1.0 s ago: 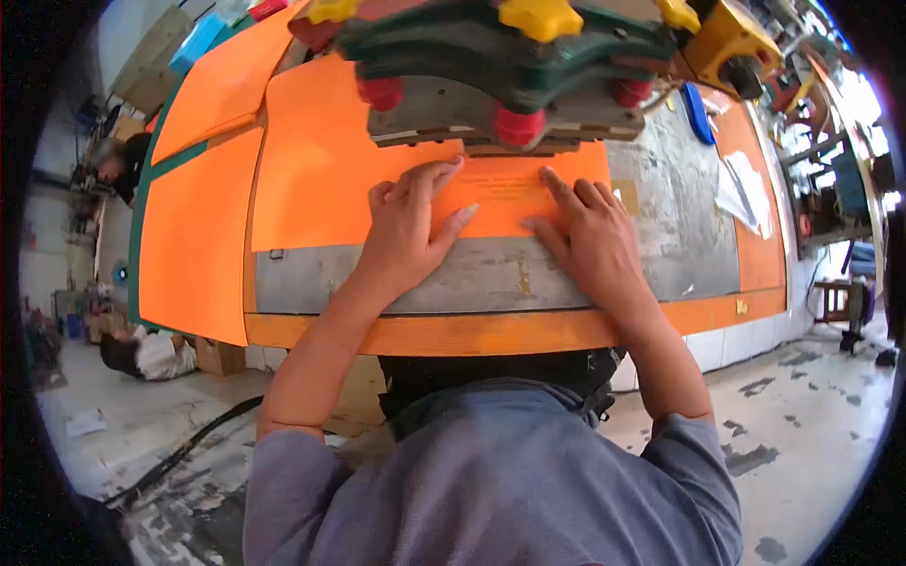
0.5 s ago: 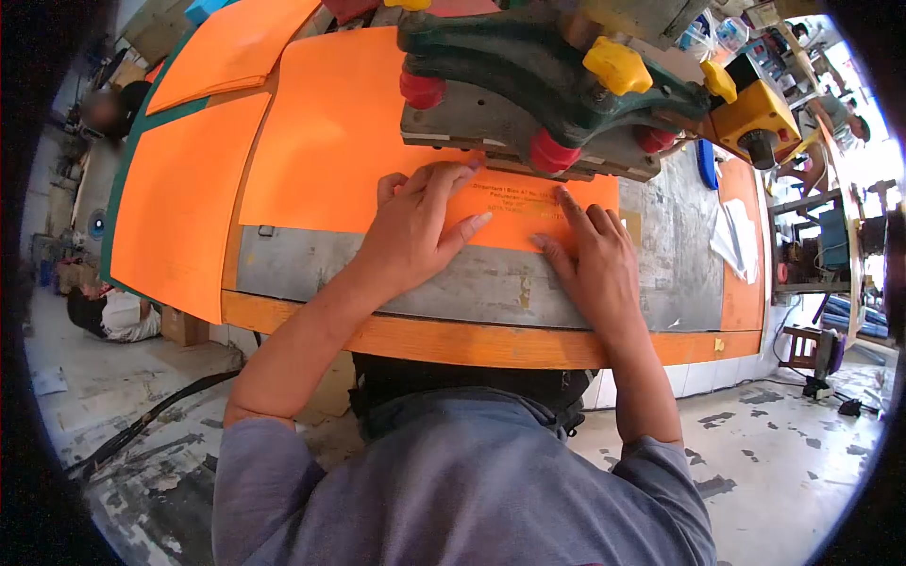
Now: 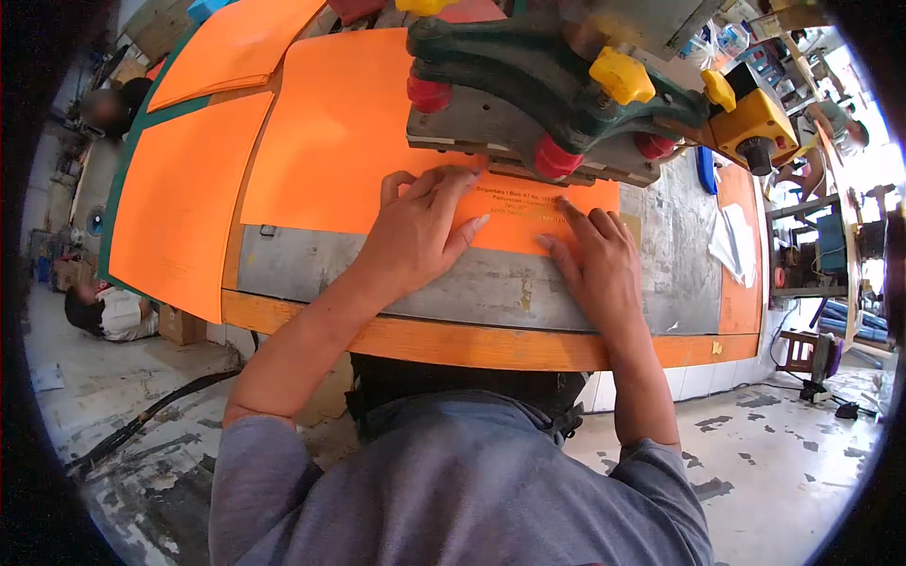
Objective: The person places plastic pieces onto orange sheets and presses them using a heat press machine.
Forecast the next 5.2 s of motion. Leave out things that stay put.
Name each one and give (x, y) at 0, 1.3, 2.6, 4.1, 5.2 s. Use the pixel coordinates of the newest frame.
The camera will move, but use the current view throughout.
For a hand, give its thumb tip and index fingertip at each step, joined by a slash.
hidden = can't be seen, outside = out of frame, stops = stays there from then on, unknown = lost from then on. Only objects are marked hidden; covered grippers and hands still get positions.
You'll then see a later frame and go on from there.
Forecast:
left hand: (480, 225)/(473, 175) (486, 288)/(491, 253) (486, 293)/(489, 263) (490, 289)/(489, 263) (476, 272)/(488, 256)
right hand: (544, 244)/(566, 204) (527, 273)/(542, 249) stops

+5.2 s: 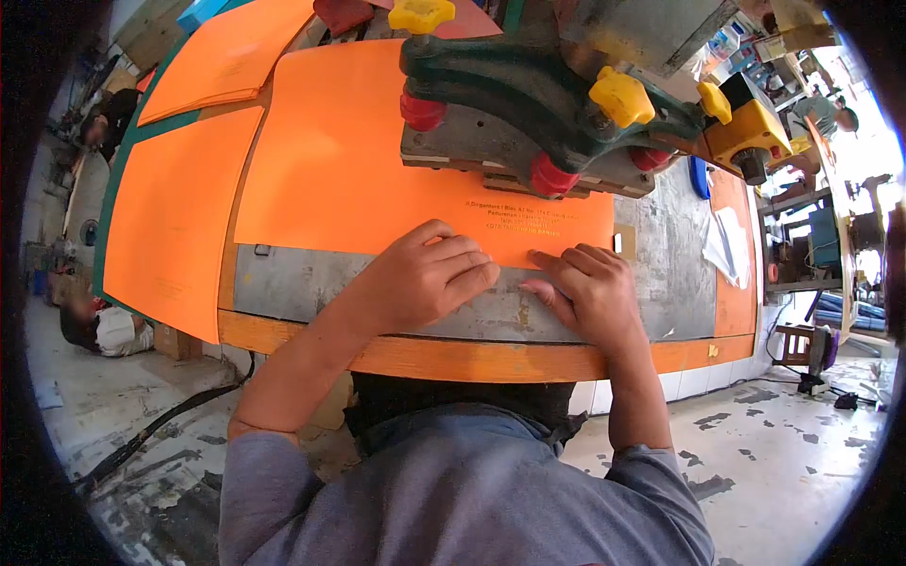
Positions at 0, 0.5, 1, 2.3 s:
orange sheet with gold print: (401, 166) (401, 166) (411, 167) (444, 261)
left hand: (473, 289)/(485, 273) (469, 280)/(485, 261) (465, 271)/(488, 251) (547, 288)/(549, 264)
right hand: (528, 286)/(542, 261) (530, 288)/(543, 260) (536, 287)/(537, 257) (536, 374)/(545, 346)

